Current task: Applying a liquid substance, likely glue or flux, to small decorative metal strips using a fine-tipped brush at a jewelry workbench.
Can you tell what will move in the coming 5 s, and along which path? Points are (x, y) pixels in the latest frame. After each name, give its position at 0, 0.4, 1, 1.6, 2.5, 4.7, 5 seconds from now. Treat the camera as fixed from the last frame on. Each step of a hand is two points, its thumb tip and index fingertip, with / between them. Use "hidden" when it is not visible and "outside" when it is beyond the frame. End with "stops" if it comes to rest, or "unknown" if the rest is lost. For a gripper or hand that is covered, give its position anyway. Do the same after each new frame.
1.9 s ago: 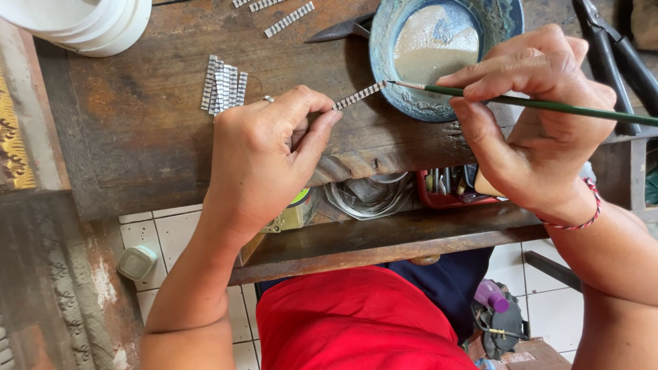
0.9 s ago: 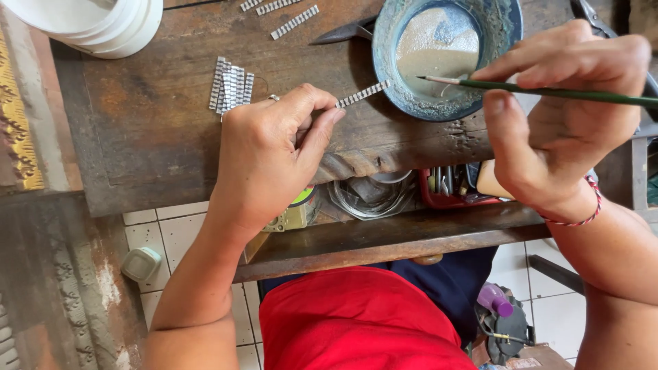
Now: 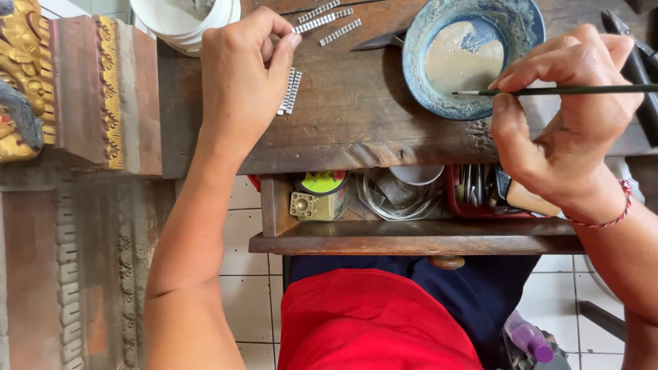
green fine-tipped paintbrush: (576, 90) (571, 92) (557, 91) (512, 150) (527, 196) (529, 120) (534, 120)
small segmented silver strip: (317, 23) (315, 32) (312, 36) stops
left hand: (294, 34)/(288, 49) (292, 41)/(288, 49) (290, 48)/(300, 56) (417, 245)/(409, 243) (403, 262)/(402, 254) (288, 113)/(291, 67) (297, 112)/(306, 80)
right hand: (508, 93)/(515, 89) (507, 94)/(513, 91) (513, 94)/(524, 86) (505, 152)/(492, 138) (501, 200)/(500, 169) (499, 113)/(497, 107) (483, 111)/(483, 93)

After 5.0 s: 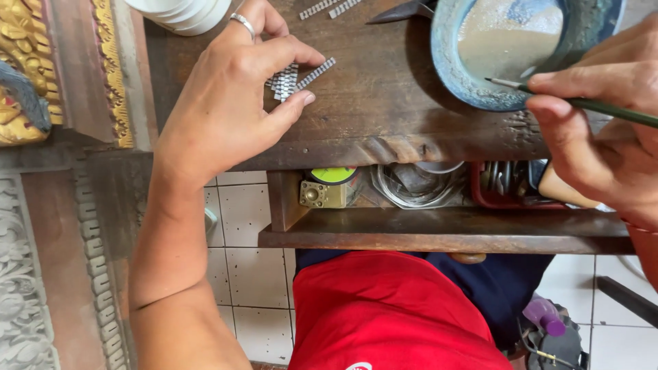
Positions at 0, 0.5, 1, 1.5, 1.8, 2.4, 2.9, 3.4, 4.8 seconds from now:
green fine-tipped paintbrush: (607, 110) outside (601, 85) (632, 78) (612, 78) (606, 80) outside outside (608, 90)
small segmented silver strip: (316, 74) (393, 81) (504, 90) (504, 70) (497, 78) (489, 81) (433, 63) (435, 65) (444, 75)
left hand: (309, 98)/(319, 60) (366, 63)/(371, 57) (500, 92)/(481, 58) (460, 90)/(457, 63) (460, 83)/(461, 68) (457, 77)/(457, 76) (406, 78)/(406, 80) (406, 73)/(404, 75) (410, 80)/(404, 86)
right hand: (539, 96)/(539, 73) (653, 23)/(610, 23) (542, 81)/(533, 93) (542, 52)/(568, 66) (531, 55)/(550, 73) (543, 58)/(544, 78) outside outside (528, 61)/(520, 75)

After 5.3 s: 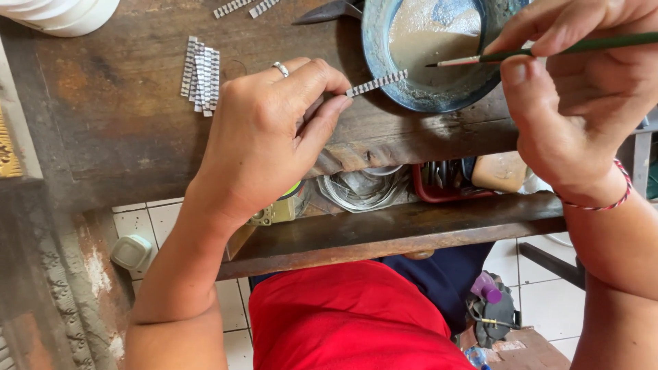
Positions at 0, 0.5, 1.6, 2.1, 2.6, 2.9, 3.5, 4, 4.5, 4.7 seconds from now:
green fine-tipped paintbrush: (571, 47) (569, 35) (583, 25) (583, 33) outside outside outside outside outside outside
right hand: (521, 46)/(554, 44) (530, 37)/(547, 35) (544, 42)/(586, 3) (547, 45)/(585, 33) outside outside outside outside outside outside

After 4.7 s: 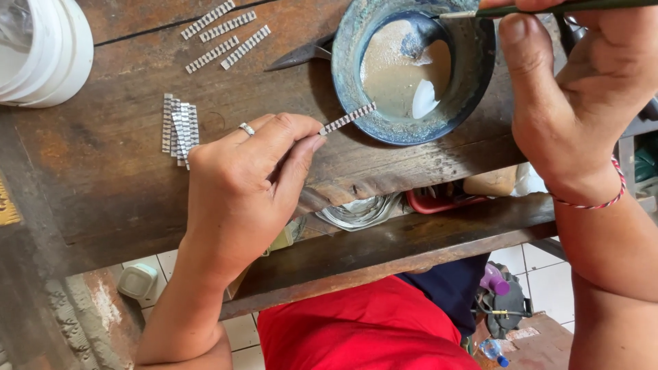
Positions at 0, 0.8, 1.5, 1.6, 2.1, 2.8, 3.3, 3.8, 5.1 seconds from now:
green fine-tipped paintbrush: (560, 7) (521, 4) (560, 37) (552, 54) (552, 10) (549, 24) (546, 26) (545, 27) (551, 22)
right hand: (518, 11)/(539, 3) (546, 10)/(578, 12) (530, 41)/(541, 38) (515, 52)/(546, 44) (529, 13)/(570, 20) (501, 34)/(544, 24) (499, 37)/(543, 25) (499, 35)/(539, 22) (527, 29)/outside

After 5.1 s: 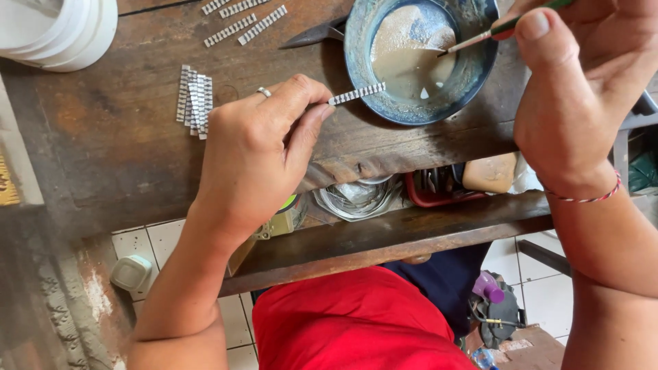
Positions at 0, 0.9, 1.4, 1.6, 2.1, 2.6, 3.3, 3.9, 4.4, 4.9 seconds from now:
green fine-tipped paintbrush: (550, 7) (546, 8) (541, 13) (545, 10) (520, 73) (517, 85) (513, 86) (515, 88) (513, 93) (557, 15)
right hand: (528, 14)/outside (503, 8)/outside (501, 12)/outside (518, 12)/outside (457, 71)/(488, 71) (451, 76)/(465, 90) (450, 78)/(462, 88) (448, 80)/(463, 90) (445, 82)/(461, 93) (521, 18)/(562, 3)

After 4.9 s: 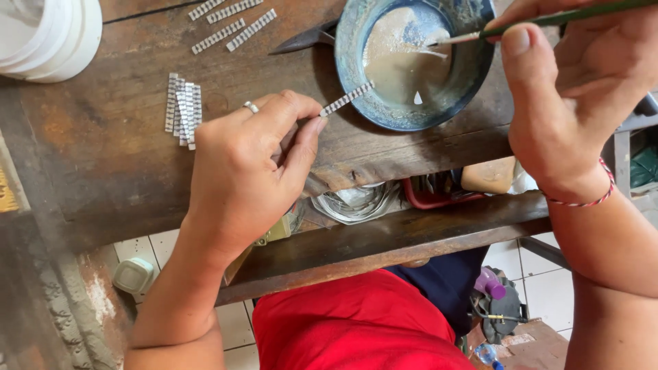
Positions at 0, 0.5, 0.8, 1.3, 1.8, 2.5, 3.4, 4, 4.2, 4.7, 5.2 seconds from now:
green fine-tipped paintbrush: (555, 18) (551, 12) (547, 15) (543, 9) (572, 52) (538, 19) (506, 122) (504, 124) (506, 125) (504, 124) (501, 124)
right hand: (518, 22)/(560, 6) (504, 14)/(528, 14) (498, 17)/(521, 17) (522, 5)/(548, 8) (489, 46)/(556, 20) (493, 18)/(543, 4) (439, 100)/(453, 114) (440, 98)/(456, 111) (435, 96)/(456, 112) (432, 98)/(450, 110) (434, 96)/(446, 110)

